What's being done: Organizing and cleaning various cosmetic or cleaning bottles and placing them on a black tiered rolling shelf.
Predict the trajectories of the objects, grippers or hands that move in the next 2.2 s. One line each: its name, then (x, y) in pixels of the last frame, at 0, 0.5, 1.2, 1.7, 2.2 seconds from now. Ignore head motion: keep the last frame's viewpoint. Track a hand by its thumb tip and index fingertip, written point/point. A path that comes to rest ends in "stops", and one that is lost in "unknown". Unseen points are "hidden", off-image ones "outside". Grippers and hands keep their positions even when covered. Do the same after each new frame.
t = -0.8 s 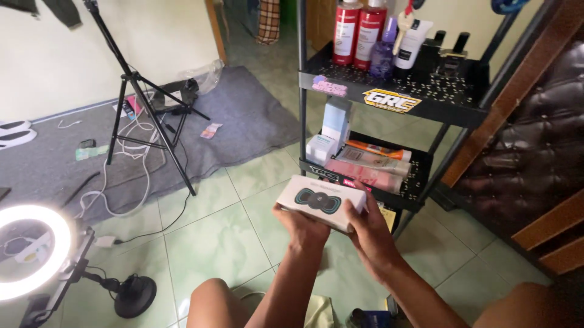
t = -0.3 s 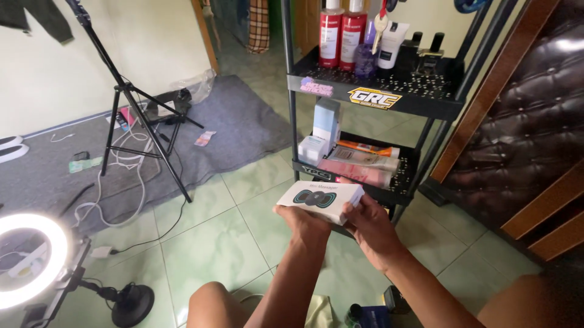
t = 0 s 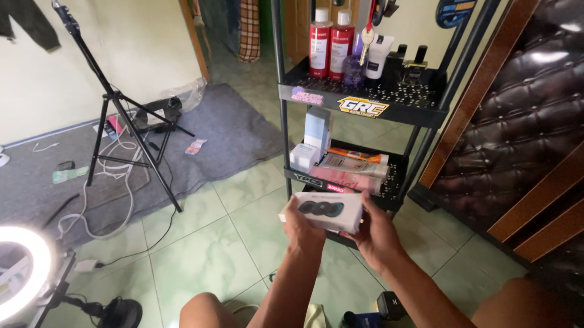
white mini massager box: (324, 210) (334, 207) (369, 205) (326, 198) (349, 214)
left hand: (289, 195)/(301, 195) (303, 191)/(305, 191) (330, 183)/(357, 190) (300, 178)/(300, 185) (312, 175)/(331, 172)
right hand: (365, 193)/(346, 194) (363, 190)/(361, 206) (340, 180)/(344, 161) (330, 208)/(327, 200) (331, 165)/(314, 179)

